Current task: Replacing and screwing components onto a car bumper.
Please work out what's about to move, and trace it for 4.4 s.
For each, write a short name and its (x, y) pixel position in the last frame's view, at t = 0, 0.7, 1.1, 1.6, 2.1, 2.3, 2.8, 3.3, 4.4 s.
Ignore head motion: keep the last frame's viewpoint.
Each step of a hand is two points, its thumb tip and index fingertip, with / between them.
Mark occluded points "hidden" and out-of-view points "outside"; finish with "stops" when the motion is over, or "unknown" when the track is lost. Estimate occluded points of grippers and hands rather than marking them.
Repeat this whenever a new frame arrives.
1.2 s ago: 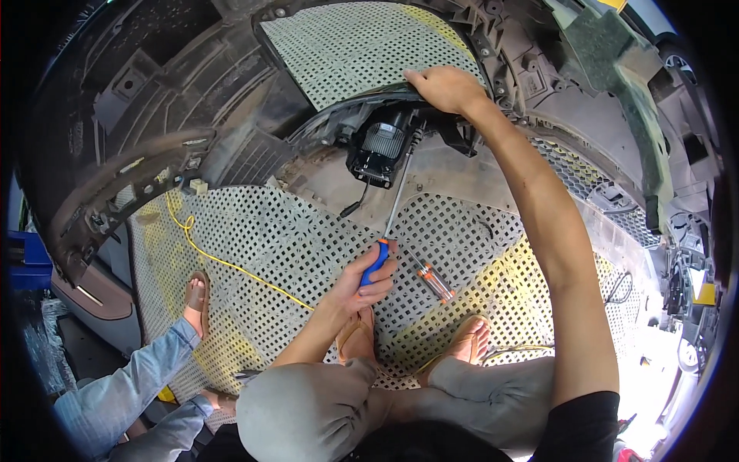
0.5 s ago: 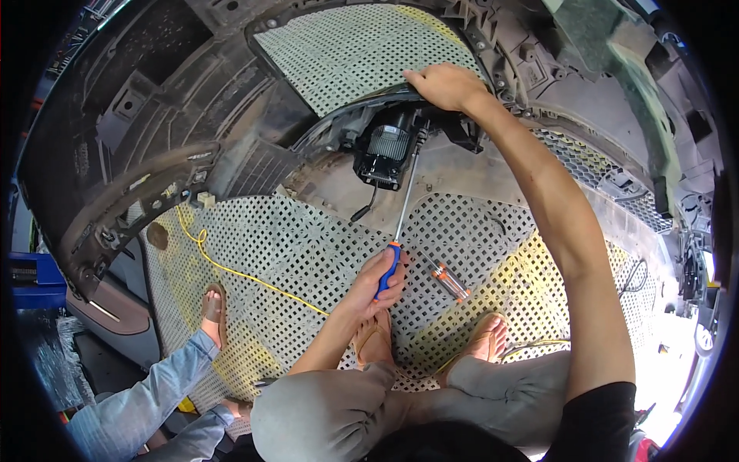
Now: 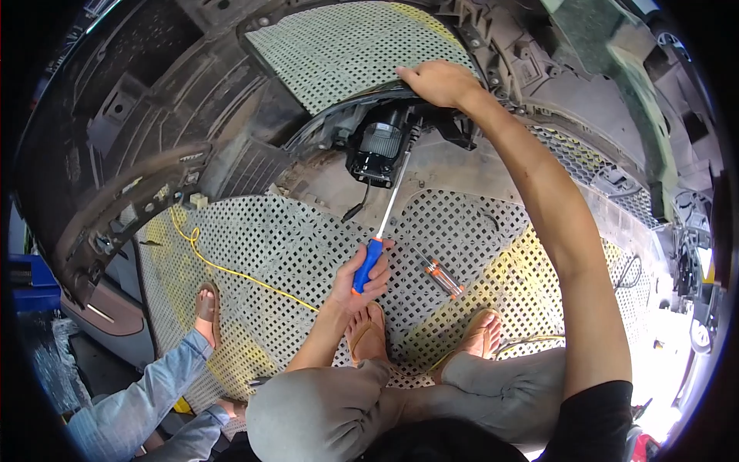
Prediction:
left hand: (367, 246)/(393, 246) (375, 246)/(397, 255) (390, 251)/(390, 254) (388, 251)/(375, 251) (389, 249)/(404, 249) (388, 246)/(382, 242) (392, 251)/(381, 248) (375, 244)/(403, 239) (372, 239)/(396, 231)

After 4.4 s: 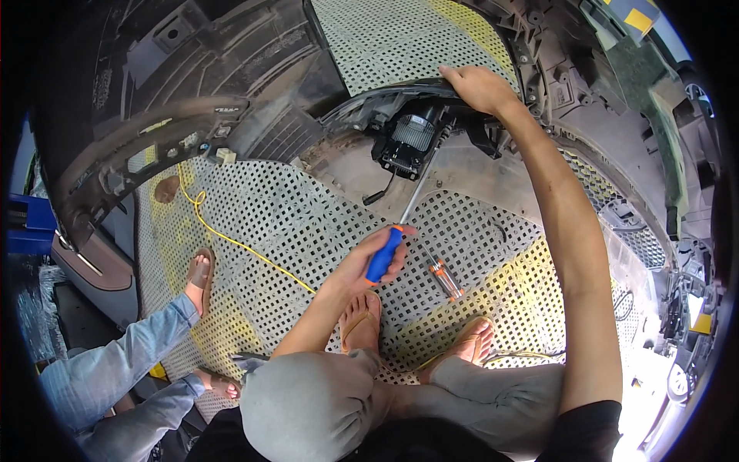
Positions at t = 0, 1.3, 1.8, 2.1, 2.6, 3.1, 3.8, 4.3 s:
long screwdriver with blue and orange handle: (406, 214) (383, 199) (400, 208) stops
left hand: (388, 227)/(411, 224) (381, 224)/(375, 222) (377, 226)/(397, 222) (401, 237)/(396, 224) (395, 227)/(407, 240) (402, 231)/(412, 235) (407, 235)/(402, 222) (402, 231)/(399, 250)
right hand: (444, 69)/(459, 84) (434, 72)/(440, 75) (439, 69)/(452, 81) (442, 70)/(454, 83) stops

